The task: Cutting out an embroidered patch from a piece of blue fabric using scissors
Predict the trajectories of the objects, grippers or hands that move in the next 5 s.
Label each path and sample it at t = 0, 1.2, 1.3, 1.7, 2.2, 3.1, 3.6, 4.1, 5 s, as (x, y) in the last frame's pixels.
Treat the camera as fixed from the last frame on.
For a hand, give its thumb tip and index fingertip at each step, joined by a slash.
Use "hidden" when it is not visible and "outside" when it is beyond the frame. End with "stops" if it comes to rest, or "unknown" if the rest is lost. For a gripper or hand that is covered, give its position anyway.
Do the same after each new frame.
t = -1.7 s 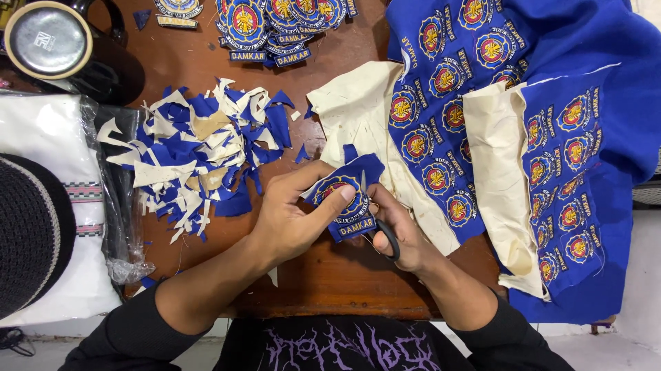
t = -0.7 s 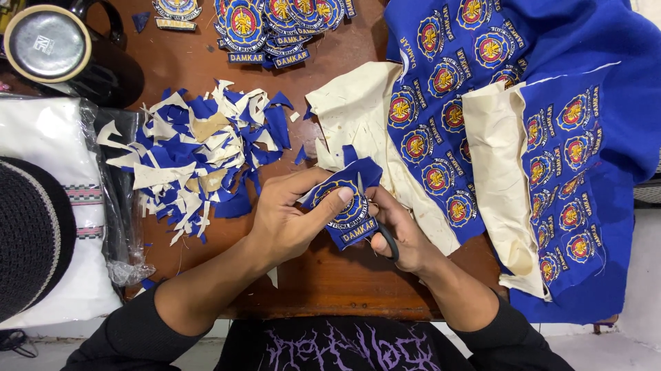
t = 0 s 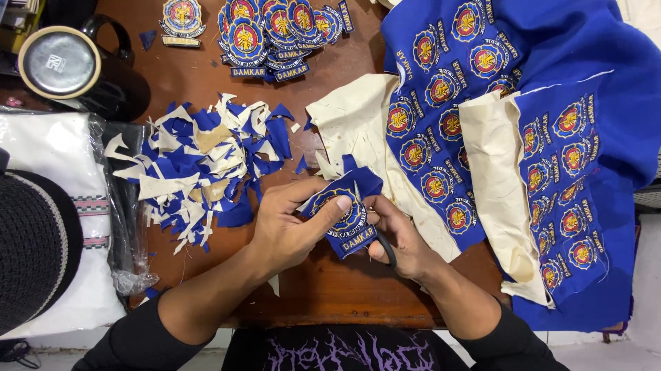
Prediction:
right hand: (374, 254)/(354, 211) (356, 248)/(351, 210) (356, 252)/(351, 209) (361, 244)/(349, 212) (361, 242)/(351, 218) (367, 241)/(350, 216) (371, 244)/(353, 216) (372, 247)/(354, 220) (370, 242)/(352, 215)

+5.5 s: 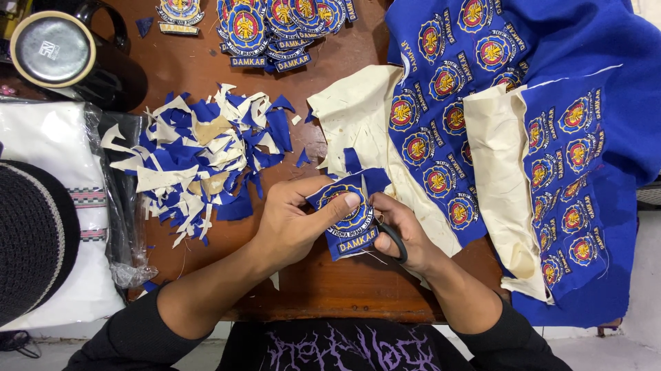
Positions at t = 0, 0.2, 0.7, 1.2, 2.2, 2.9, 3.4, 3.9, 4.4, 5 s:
blue embroidered DAMKAR patch: (345, 211) (344, 211) (346, 210) (345, 214) (344, 215) (344, 212) (344, 210) (345, 209) (345, 209) (336, 195)
left hand: (356, 195)/(350, 212) (356, 195)/(350, 212) (356, 196)/(350, 215) (358, 197)/(349, 218) (356, 201)/(349, 219) (353, 199)/(346, 219) (352, 196)/(345, 216) (352, 197)/(345, 219) (351, 196)/(344, 217) (347, 181)/(345, 181)
right hand: (374, 240)/(354, 210) (375, 242)/(357, 212) (373, 241)/(356, 216) (378, 244)/(357, 216) (374, 246)/(358, 217) (370, 240)/(358, 215) (362, 240)/(354, 213) (362, 241)/(356, 212) (361, 239)/(356, 210) (359, 230)/(351, 210)

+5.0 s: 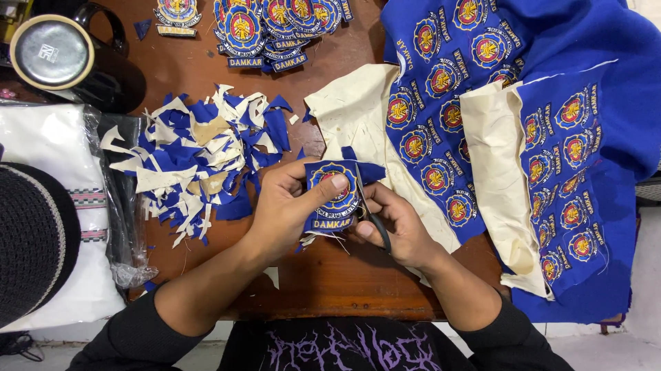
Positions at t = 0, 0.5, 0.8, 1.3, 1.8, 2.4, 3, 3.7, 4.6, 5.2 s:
blue embroidered DAMKAR patch: (334, 193) (340, 178) (324, 169) (322, 177) (324, 182) stops
left hand: (345, 179)/(342, 179) (347, 182)/(346, 163) (337, 168)/(332, 164) (342, 178)/(334, 189) (355, 180)/(349, 197) (351, 185)/(346, 196) (351, 180)/(347, 197) (346, 184)/(345, 189) (353, 187)/(347, 200) (350, 184)/(345, 199)
right hand: (357, 228)/(350, 208) (360, 215)/(353, 199) (354, 219)/(348, 206) (361, 227)/(344, 217) (369, 224)/(345, 207) (369, 227)/(343, 208) (368, 231)/(350, 197) (367, 235)/(348, 203) (372, 238)/(348, 206) (371, 231)/(346, 199)

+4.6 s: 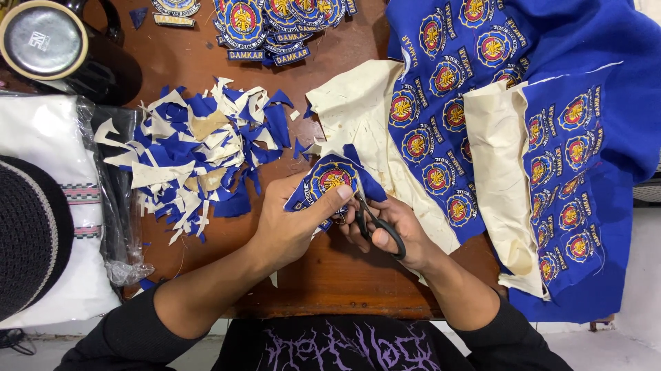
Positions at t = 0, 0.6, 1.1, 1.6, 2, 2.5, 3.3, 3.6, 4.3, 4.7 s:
left hand: (357, 186)/(351, 199) (354, 183)/(349, 198) (332, 178)/(342, 179) (340, 184)/(336, 197) (340, 187)/(338, 198) (341, 186)/(340, 195) (354, 189)/(349, 198) (350, 186)/(345, 195) (341, 186)/(337, 195) (336, 187)/(333, 193)

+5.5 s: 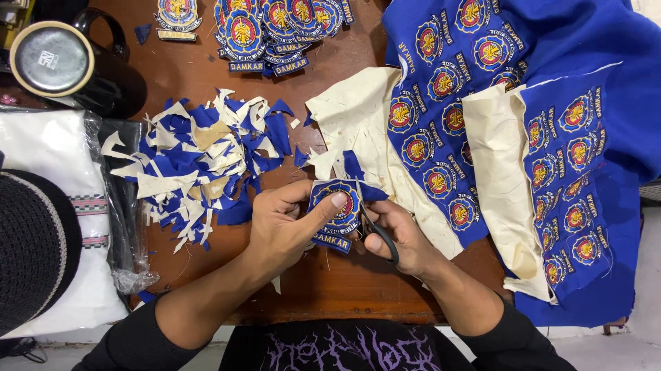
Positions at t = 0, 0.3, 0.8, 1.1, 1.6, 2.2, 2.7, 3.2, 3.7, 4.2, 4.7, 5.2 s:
blue embroidered DAMKAR patch: (335, 211) (334, 210) (333, 208) (334, 204) (323, 194) (322, 197) (322, 196) (321, 193) (327, 200) stops
black-handled scissors: (368, 222) (367, 222) (365, 219) (368, 217) (362, 214) (359, 216) (358, 214) (357, 214) (362, 218) stops
left hand: (346, 199)/(342, 207) (344, 198)/(342, 206) (343, 193)/(341, 200) (345, 198)/(343, 191) (336, 185)/(333, 188) (339, 188)/(337, 186) (341, 189)/(338, 187) (337, 187)/(335, 186) (345, 194)/(341, 192) (342, 196)/(340, 191) (344, 194)/(343, 191) (344, 196)/(344, 197)
right hand: (367, 240)/(351, 217) (366, 240)/(354, 224) (360, 238)/(349, 219) (366, 235)/(360, 222) (359, 236)/(347, 212) (357, 235)/(346, 214) (357, 235)/(344, 213) (353, 233)/(341, 214) (358, 236)/(344, 218) stops

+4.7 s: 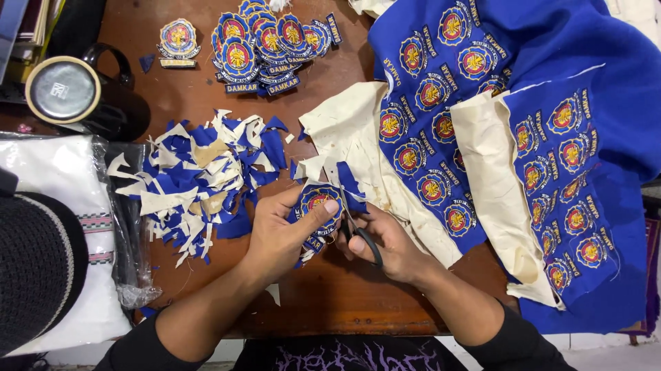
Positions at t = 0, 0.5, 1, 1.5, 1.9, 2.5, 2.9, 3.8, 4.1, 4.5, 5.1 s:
left hand: (333, 202)/(333, 199) (333, 204)/(334, 206) (333, 202)/(334, 203) (333, 206)/(333, 202) (330, 201)/(330, 199) (336, 207)/(338, 205) (332, 206)/(332, 205) (343, 206)/(345, 211) (336, 208)/(337, 212) (337, 210)/(338, 209) (344, 215)/(342, 217)
right hand: (352, 241)/(334, 224) (349, 243)/(335, 224) (348, 240)/(338, 220) (352, 244)/(346, 232) (358, 243)/(351, 237) (362, 243)/(348, 238) (361, 242)/(353, 240) (362, 246)/(344, 245) stops

